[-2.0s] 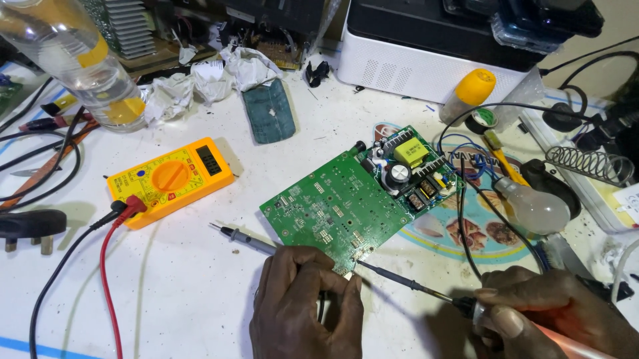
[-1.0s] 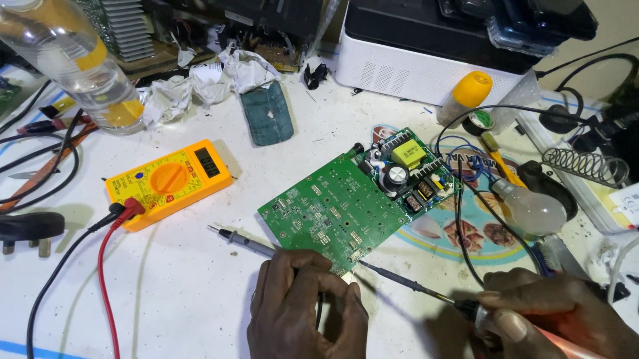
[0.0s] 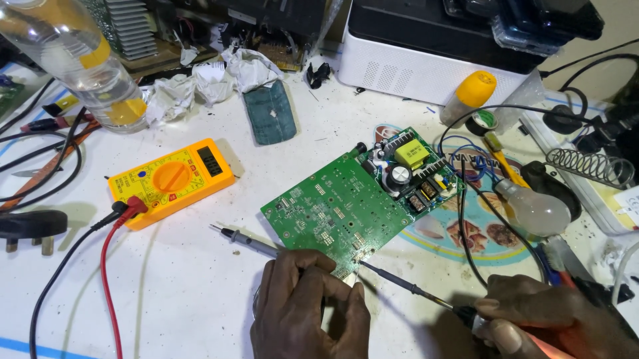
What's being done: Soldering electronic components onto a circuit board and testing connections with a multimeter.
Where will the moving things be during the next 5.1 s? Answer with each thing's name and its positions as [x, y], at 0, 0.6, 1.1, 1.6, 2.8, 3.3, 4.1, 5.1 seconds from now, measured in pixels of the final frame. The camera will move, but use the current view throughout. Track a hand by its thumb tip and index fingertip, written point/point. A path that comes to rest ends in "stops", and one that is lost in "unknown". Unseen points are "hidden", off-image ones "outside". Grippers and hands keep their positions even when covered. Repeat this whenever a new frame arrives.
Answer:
soldering iron with translucent handle: [475, 319] [489, 301] [491, 290] [489, 290] [487, 290] [482, 308] [481, 315] [488, 304]
right hand: [495, 324]/[485, 295] [517, 301]/[503, 289] [514, 276]/[503, 281] [515, 277]/[502, 283] [512, 281]/[504, 285] [505, 309]/[494, 300] [499, 314]/[488, 294] [514, 300]/[498, 291]

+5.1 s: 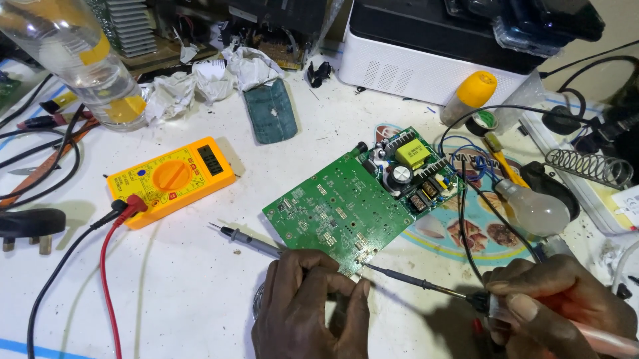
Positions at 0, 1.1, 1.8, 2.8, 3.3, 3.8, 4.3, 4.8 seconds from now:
soldering iron with translucent handle: [489, 304] [487, 302] [487, 312] [489, 311] [484, 316] [489, 313] [490, 319] [483, 328]
left hand: [366, 283]/[351, 297] [364, 286]/[349, 301] [364, 288]/[350, 301] [365, 289]/[351, 302] [366, 290]/[351, 302] [367, 291]/[353, 304] [364, 289]/[350, 303] [360, 294]/[354, 305]
right hand: [516, 300]/[499, 290] [515, 304]/[499, 287] [505, 311]/[483, 291] [513, 311]/[498, 290] [498, 320]/[494, 298] [512, 316]/[488, 292] [519, 320]/[528, 316] [500, 319]/[509, 329]

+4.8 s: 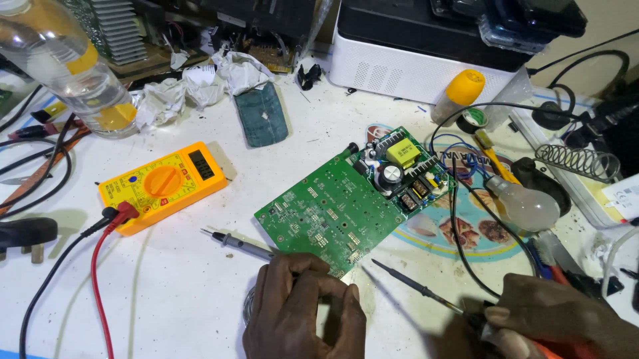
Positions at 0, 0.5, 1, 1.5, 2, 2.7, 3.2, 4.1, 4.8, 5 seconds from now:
soldering iron with translucent handle: [479, 323] [487, 270] [486, 293] [481, 295] [480, 296] [491, 291] [483, 297] [478, 294] stops
coil of solder wire: [250, 304] [273, 306] [278, 303] [275, 302] stops
left hand: [350, 292]/[344, 302] [363, 277]/[361, 295] [355, 265]/[361, 284] [351, 268]/[360, 283] [351, 267]/[360, 282] [348, 277]/[360, 293] [347, 277]/[360, 291] [346, 282]/[359, 295] [340, 299]/[351, 299] [343, 296]/[351, 296]
right hand: [495, 314]/[505, 324] [493, 260]/[500, 256] [499, 287]/[509, 290] [488, 289]/[506, 294] [485, 288]/[497, 290] [505, 289]/[515, 292] [492, 292]/[493, 283] [482, 286]/[499, 291] stops

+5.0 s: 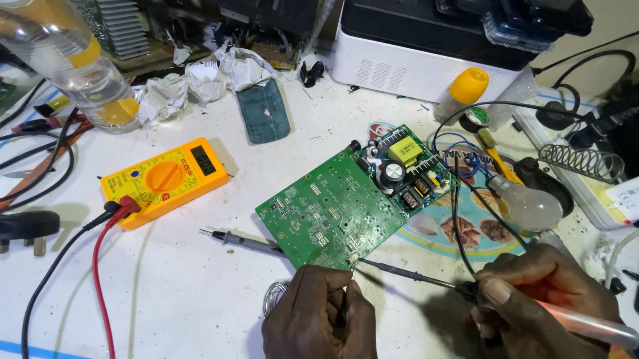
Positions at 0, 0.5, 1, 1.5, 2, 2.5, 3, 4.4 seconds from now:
soldering iron with translucent handle: [479, 294] [479, 296] [483, 295] [479, 298] [485, 307] [478, 304] stops
left hand: [345, 294]/[353, 294] [344, 295]/[353, 294] [342, 294]/[353, 294] [343, 292]/[354, 294] [343, 292]/[351, 297] [342, 295]/[353, 298] [343, 292]/[351, 294] [340, 291]/[343, 282]
right hand: [486, 286]/[501, 287] [483, 287]/[496, 290] [493, 281]/[502, 288] [484, 291]/[488, 286] [494, 302]/[499, 299] [485, 300]/[490, 295] [481, 298]/[485, 292] [480, 302]/[480, 296]

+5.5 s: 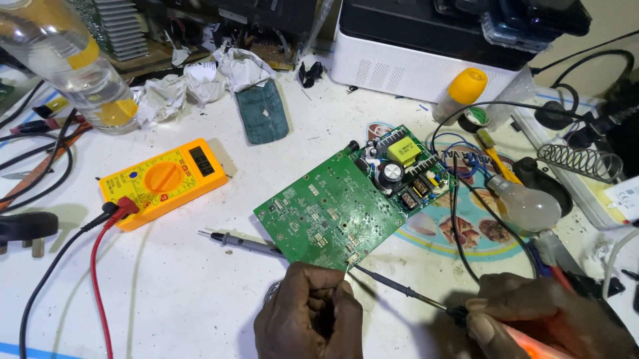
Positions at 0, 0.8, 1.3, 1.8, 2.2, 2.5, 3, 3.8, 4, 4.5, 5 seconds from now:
soldering iron with translucent handle: [469, 321] [466, 322] [481, 325] [474, 331] [501, 305] [500, 271] [491, 288] [490, 291] stops
coil of solder wire: [272, 293] [272, 294] [274, 293] [273, 301] [253, 297] [263, 285] hidden hidden hidden hidden hidden
left hand: [340, 293]/[343, 286] [340, 294]/[344, 287] [345, 292]/[344, 284] [344, 301]/[350, 296] [335, 296]/[347, 286] [357, 274]/[352, 302] [361, 277]/[344, 293] [364, 274]/[351, 291] [363, 273]/[351, 291] [363, 273]/[351, 292] [362, 282]/[348, 300]
right hand: [472, 321]/[459, 323] [465, 321]/[464, 295] [486, 324]/[491, 311] [497, 326]/outside [542, 335]/[515, 287] [525, 265]/[504, 261] [514, 288]/[502, 282] [511, 282]/[512, 286] [509, 283]/[509, 286] [509, 284]/[508, 289] [505, 294]/[504, 290]

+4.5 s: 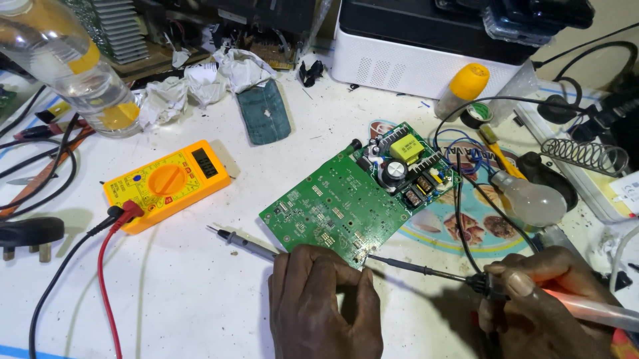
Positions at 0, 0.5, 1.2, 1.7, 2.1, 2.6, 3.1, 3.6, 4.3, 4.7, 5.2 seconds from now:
soldering iron with translucent handle: [491, 285] [490, 288] [491, 288] [490, 289] [494, 294] [489, 293] [487, 296] stops
left hand: [366, 269]/[355, 288] [365, 277]/[352, 296] [365, 283]/[353, 299] [366, 280]/[353, 299] [366, 280]/[351, 295] [364, 281]/[351, 300] [364, 284]/[350, 302] [363, 278]/[352, 300] [363, 281]/[349, 302] [361, 279]/[350, 303] [361, 276]/[349, 300]
right hand: [512, 278]/[511, 282] [508, 288]/[507, 283] [509, 288]/[513, 284] [507, 288]/[510, 281] [517, 295]/[516, 298] [516, 303]/[507, 278] [508, 298]/[506, 297] [511, 299]/[507, 294] [509, 301]/[504, 289] [508, 301]/[501, 288] [507, 300]/[490, 288]

